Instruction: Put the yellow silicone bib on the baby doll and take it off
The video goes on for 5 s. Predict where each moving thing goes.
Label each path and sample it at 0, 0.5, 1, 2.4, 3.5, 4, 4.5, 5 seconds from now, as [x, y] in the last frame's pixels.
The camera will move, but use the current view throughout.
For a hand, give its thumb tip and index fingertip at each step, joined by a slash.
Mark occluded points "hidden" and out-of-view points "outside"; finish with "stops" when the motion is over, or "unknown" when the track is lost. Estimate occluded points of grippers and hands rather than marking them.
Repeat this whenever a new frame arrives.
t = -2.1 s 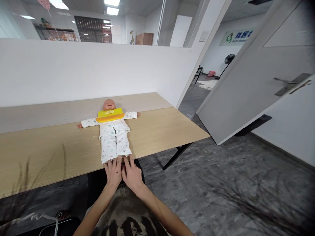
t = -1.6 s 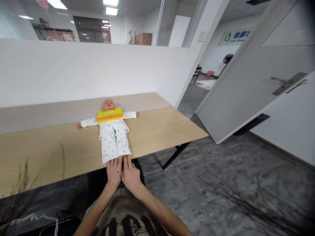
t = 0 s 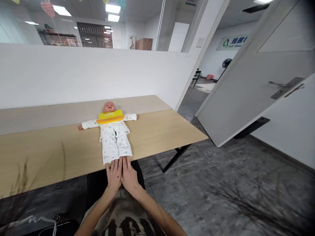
left hand: [120, 167]/[122, 158] [120, 167]/[122, 157] [120, 168]/[122, 160] [118, 171]/[121, 162] [114, 169]/[121, 158] [117, 172]/[122, 162] [113, 170]/[113, 158] [113, 171]/[116, 159]
right hand: [123, 171]/[123, 156] [123, 170]/[124, 156] [122, 171]/[124, 157] [120, 174]/[120, 156] [122, 183]/[117, 164] [121, 181]/[118, 164] [120, 175]/[121, 156] [122, 172]/[119, 157]

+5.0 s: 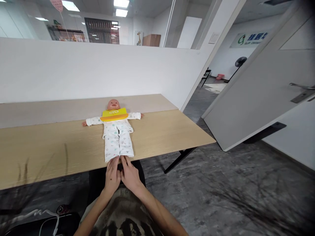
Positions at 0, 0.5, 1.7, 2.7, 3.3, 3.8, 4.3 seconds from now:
baby doll in white pajamas: [116, 127] [116, 127] [116, 127] [118, 129] [119, 132] [119, 136] [120, 150]
yellow silicone bib: [115, 115] [115, 115] [115, 115] [115, 115] [115, 115] [116, 117] [117, 128]
right hand: [123, 171]/[121, 155] [123, 172]/[120, 156] [141, 116]/[142, 116] [143, 117]/[143, 116] [129, 109]/[129, 108] [123, 106]/[121, 107] [128, 113]/[124, 112]

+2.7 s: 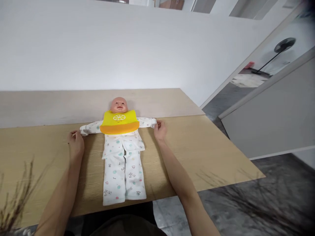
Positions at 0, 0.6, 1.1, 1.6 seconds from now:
baby doll in white pajamas: [122, 141] [123, 143] [122, 149] [123, 176]
yellow silicone bib: [120, 121] [120, 121] [120, 126] [120, 150]
left hand: [79, 132]/[78, 133] [103, 112]/[102, 112] [110, 108]/[114, 110] [110, 126]/[113, 121]
right hand: [156, 125]/[156, 123] [138, 113]/[137, 111] [131, 109]/[127, 110] [138, 125]/[132, 123]

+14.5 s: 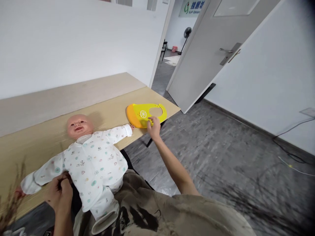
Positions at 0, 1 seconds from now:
right hand: [149, 122]/[147, 119] [157, 111]/[159, 110]

